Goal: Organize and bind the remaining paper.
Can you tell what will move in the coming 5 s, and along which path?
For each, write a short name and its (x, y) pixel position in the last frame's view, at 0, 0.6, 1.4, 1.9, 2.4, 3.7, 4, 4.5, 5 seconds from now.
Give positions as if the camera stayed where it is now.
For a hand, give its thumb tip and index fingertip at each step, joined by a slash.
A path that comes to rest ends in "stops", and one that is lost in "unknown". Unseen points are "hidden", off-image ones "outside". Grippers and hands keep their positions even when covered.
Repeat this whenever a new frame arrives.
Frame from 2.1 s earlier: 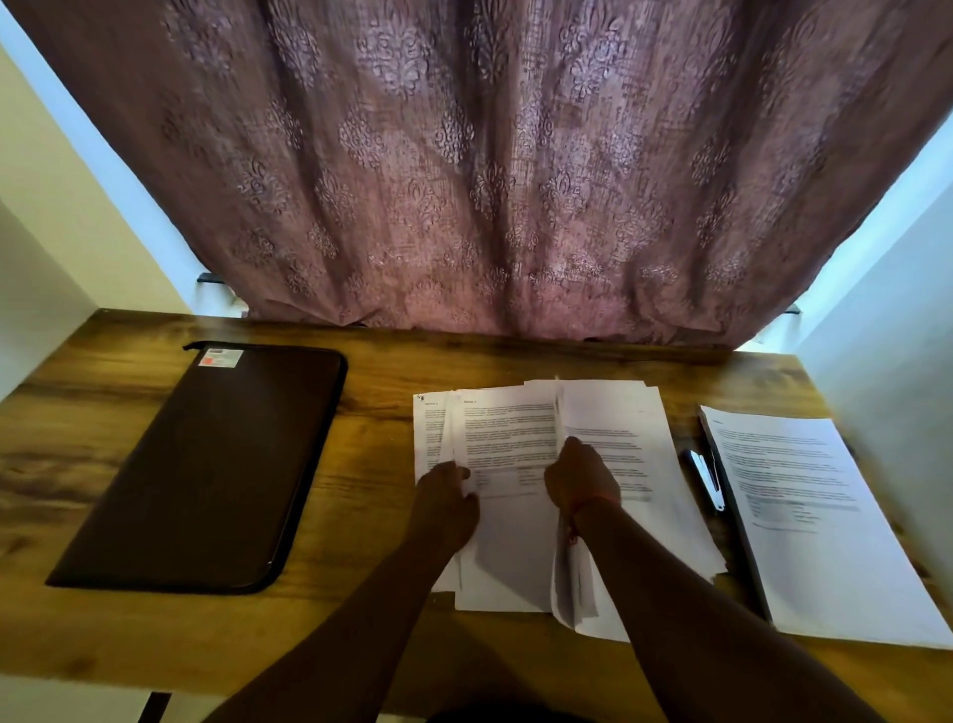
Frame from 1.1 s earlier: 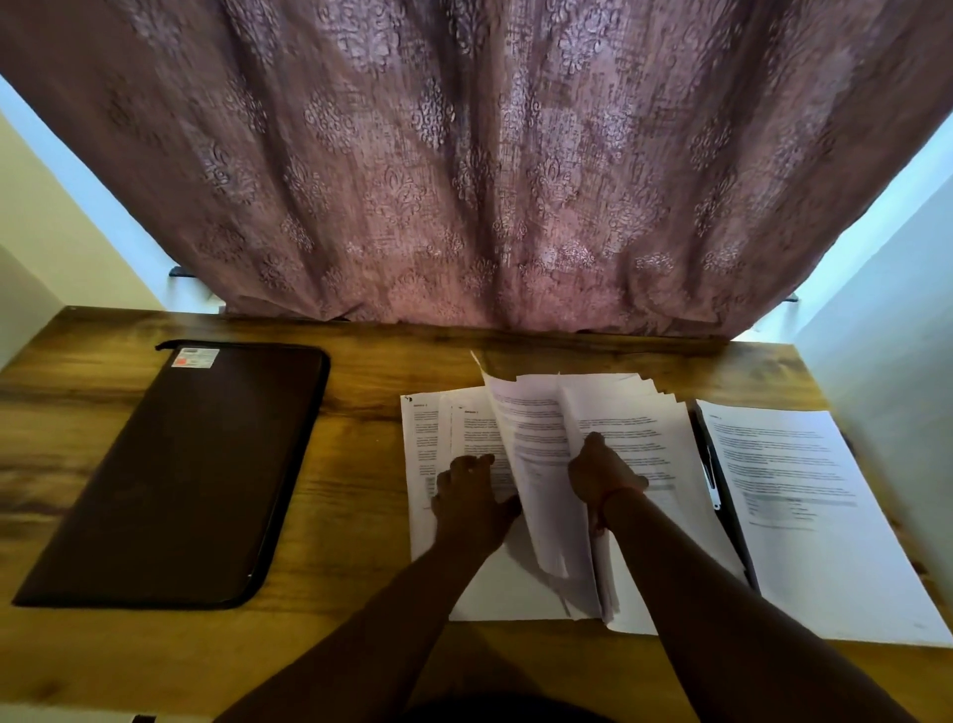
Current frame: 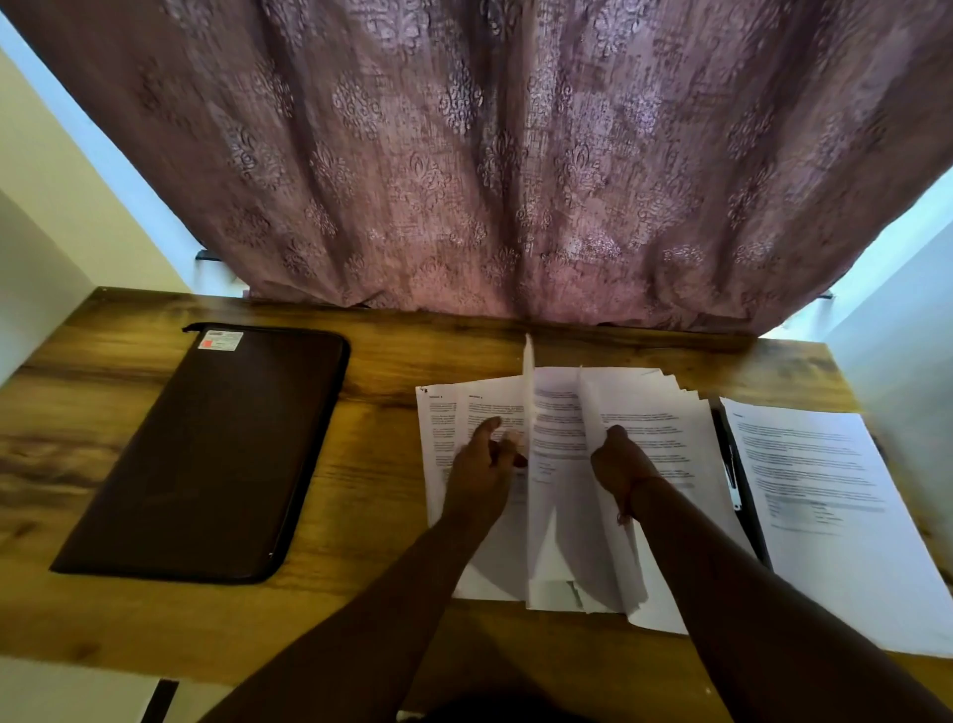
bundle of printed white sheets: (584, 489) (587, 488) (583, 490) (570, 489) (563, 487) (522, 519) (525, 515) (502, 525) (517, 450)
left hand: (514, 437)/(503, 425) (526, 467)/(472, 429) (536, 479)/(477, 418) (501, 452)/(481, 437) (478, 444)/(466, 440) (405, 493)/(402, 483) (437, 482)/(440, 478) (453, 484)/(456, 481) (466, 431)/(462, 407)
right hand: (599, 448)/(602, 445) (600, 450)/(605, 444) (603, 450)/(605, 448) (601, 446)/(602, 444) (591, 452)/(596, 437) (585, 438)/(588, 424) (495, 464)/(502, 446) (455, 503)/(450, 494) (565, 416)/(563, 404)

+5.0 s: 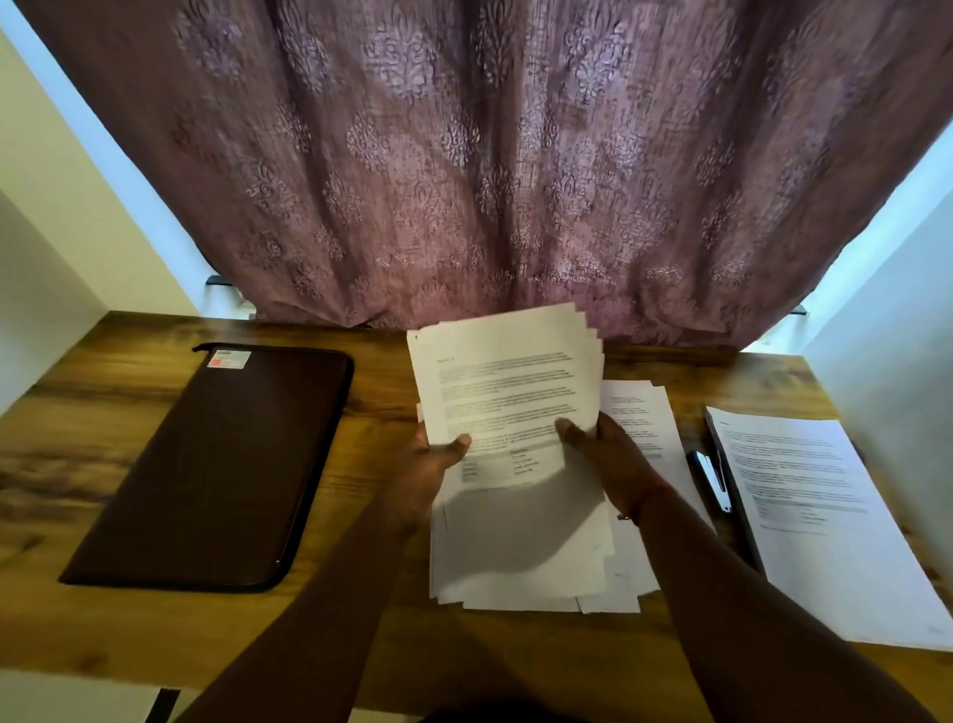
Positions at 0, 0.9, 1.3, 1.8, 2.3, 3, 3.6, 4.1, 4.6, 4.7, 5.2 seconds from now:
bundle of printed white sheets: (515, 455) (516, 407) (508, 417) (500, 418) (498, 425) (499, 411) (496, 423) (506, 411) (512, 399) (505, 406) (507, 398)
left hand: (467, 436)/(463, 415) (456, 333)/(436, 306) (449, 341)/(435, 317) (452, 367)/(464, 372) (430, 341)/(432, 326) (447, 359)/(453, 360) (448, 381)/(451, 376) (430, 326)/(439, 325) (454, 340)/(463, 346) (454, 345)/(466, 351) (445, 334)/(444, 320)
right hand: (560, 421)/(558, 411) (579, 355)/(581, 333) (566, 338)/(566, 321) (543, 378)/(544, 370) (560, 337)/(553, 323) (541, 373)/(546, 362) (543, 390)/(547, 383) (563, 332)/(562, 320) (560, 356)/(559, 343) (551, 363)/(555, 352) (569, 343)/(567, 331)

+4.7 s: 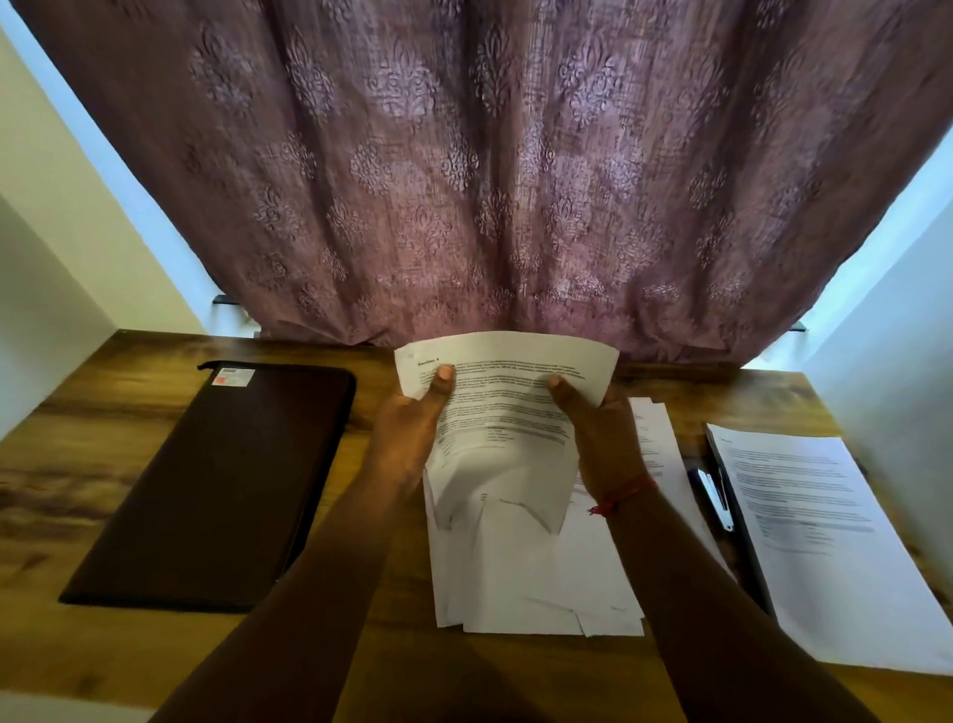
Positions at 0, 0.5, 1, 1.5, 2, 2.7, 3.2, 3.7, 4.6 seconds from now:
bundle of printed white sheets: (503, 425) (505, 417) (503, 417) (499, 415) (500, 409) (492, 408) (497, 419) (511, 426) (572, 500)
left hand: (453, 364)/(465, 370) (444, 353)/(443, 340) (435, 344)/(441, 328) (450, 368)/(460, 365) (449, 363)/(460, 361) (441, 366)/(448, 361) (443, 379)/(458, 381) (461, 377)/(473, 371) (528, 448)/(522, 435)
right hand: (549, 382)/(553, 370) (567, 362)/(565, 350) (566, 355)/(575, 334) (538, 383)/(545, 379) (542, 382)/(546, 375) (529, 380)/(534, 366) (543, 394)/(546, 391) (564, 371)/(557, 367) (655, 423)/(643, 444)

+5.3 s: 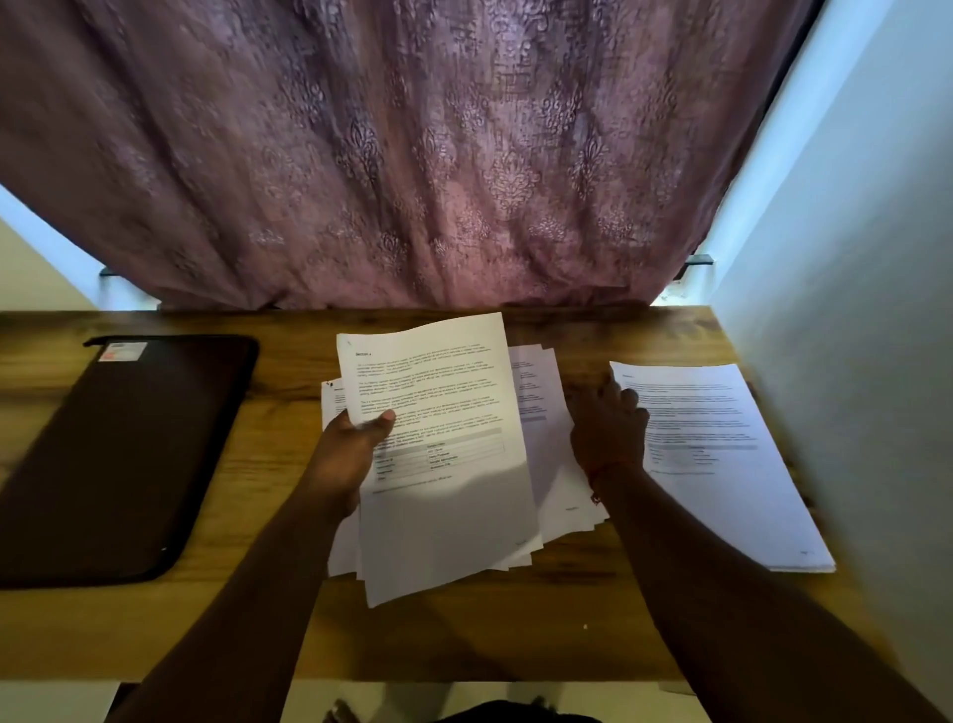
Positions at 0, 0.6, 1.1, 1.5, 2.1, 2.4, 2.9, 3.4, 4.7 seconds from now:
bundle of printed white sheets: (439, 455) (402, 451) (397, 442) (409, 443) (403, 452) (402, 454) (407, 458) (411, 457) (365, 440)
small silver and blue stapler: hidden (504, 336) (387, 309) (357, 304) (340, 305) (344, 310) hidden hidden hidden
left hand: (394, 412)/(391, 393) (362, 401)/(365, 387) (360, 388)/(368, 376) (366, 385)/(368, 369) (371, 381)/(378, 367) (373, 385)/(379, 366) (377, 387)/(381, 374) (377, 384)/(383, 372) (315, 396)/(321, 388)
right hand: (588, 407)/(592, 396) (517, 312)/(510, 299) (407, 325)/(404, 299) (389, 322)/(375, 298) (372, 302)/(354, 299) (378, 308)/(363, 301) (377, 318)/(373, 313) (380, 319)/(381, 310) (432, 447)/(447, 429)

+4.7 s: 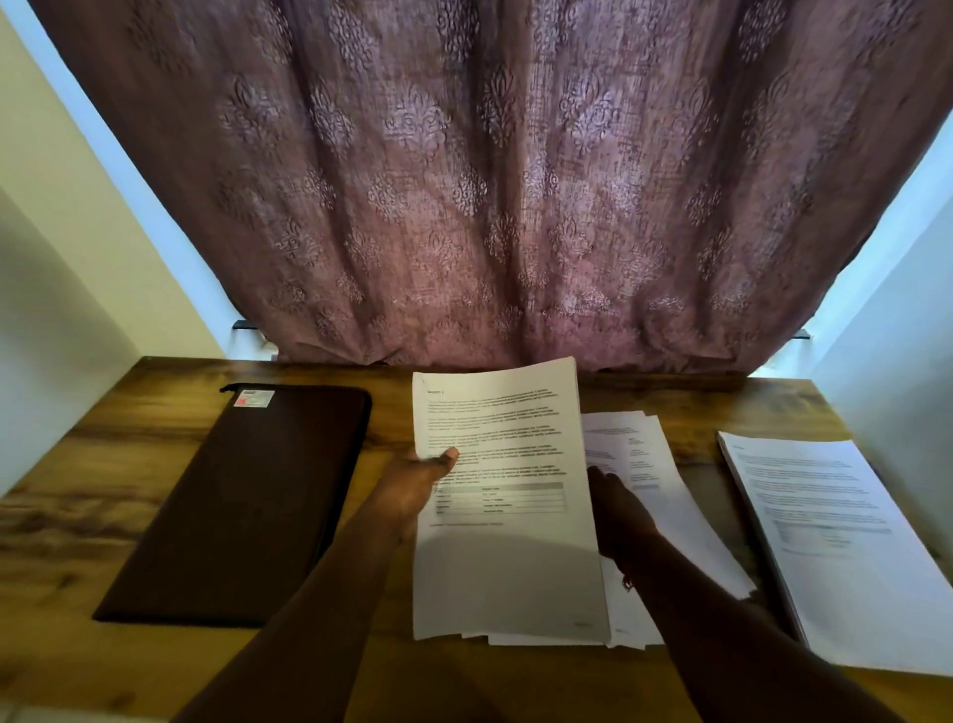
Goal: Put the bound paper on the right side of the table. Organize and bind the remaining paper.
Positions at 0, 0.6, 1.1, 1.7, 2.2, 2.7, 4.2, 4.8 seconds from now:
bundle of printed white sheets: (505, 499) (659, 507) (838, 540) (836, 547) (852, 543) stops
small silver and blue stapler: hidden hidden (704, 510) (704, 510) (704, 510) (704, 510) (704, 510) (726, 499)
untidy pile of loose printed sheets: (640, 492) (640, 492) (640, 492) (640, 492) (640, 492) (581, 523) (529, 523) (530, 528)
left hand: (458, 453)/(458, 445) (597, 444)/(600, 439) (769, 501)/(766, 495) (756, 506)/(751, 505) (617, 486)/(607, 469) (533, 530)/(518, 491) (480, 526)/(457, 485) (478, 528)/(456, 486)
right hand: (550, 509)/(562, 491) (701, 460)/(698, 432) (901, 499)/(894, 479) (893, 531)/(887, 492) (665, 505)/(659, 477) (581, 515)/(577, 496) (607, 508)/(620, 484) (668, 526)/(678, 498)

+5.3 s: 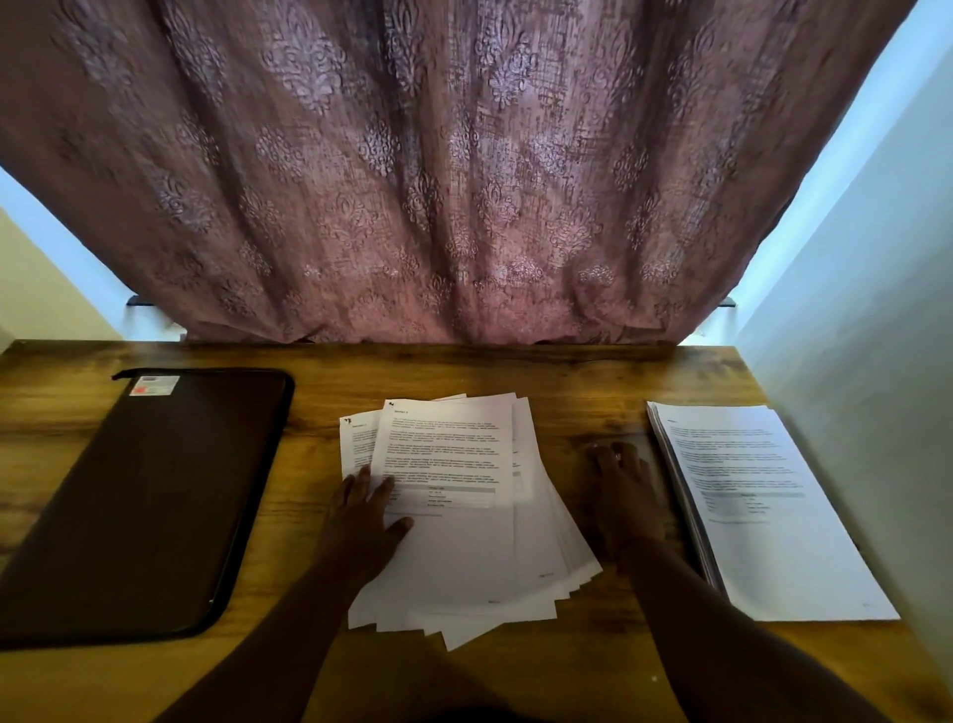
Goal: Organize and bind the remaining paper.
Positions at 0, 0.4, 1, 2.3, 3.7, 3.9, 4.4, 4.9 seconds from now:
untidy pile of loose printed sheets: (457, 511) (471, 523) (471, 522) (472, 523) (475, 521) stops
left hand: (409, 513)/(387, 471) (429, 504)/(405, 471) (466, 483)/(473, 476) (432, 487)/(422, 482) (448, 489)/(441, 479) (464, 493)/(460, 480) (460, 498)/(453, 494) (453, 482)/(449, 473)
right hand: (601, 489)/(596, 447) (496, 497)/(500, 464) (463, 462)/(466, 452) (471, 485)/(474, 468) (496, 479)/(504, 452) (498, 477)/(503, 450) (506, 476)/(509, 445) (503, 470)/(511, 432)

